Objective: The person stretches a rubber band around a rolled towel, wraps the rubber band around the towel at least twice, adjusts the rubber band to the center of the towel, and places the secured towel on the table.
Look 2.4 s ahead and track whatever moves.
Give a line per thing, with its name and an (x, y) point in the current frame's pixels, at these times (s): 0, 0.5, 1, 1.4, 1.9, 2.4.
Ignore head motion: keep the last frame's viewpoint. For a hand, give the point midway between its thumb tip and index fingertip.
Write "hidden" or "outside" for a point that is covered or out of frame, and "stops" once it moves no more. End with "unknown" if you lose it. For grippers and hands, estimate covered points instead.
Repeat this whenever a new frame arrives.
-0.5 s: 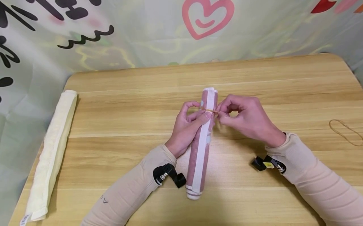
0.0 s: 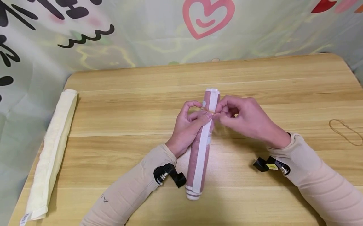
thin tan rubber band: (210, 112) (211, 111) (216, 114) (215, 116) (217, 118) (227, 119)
right hand: (222, 117) (227, 119) (239, 117) (229, 131) (228, 142) (236, 119)

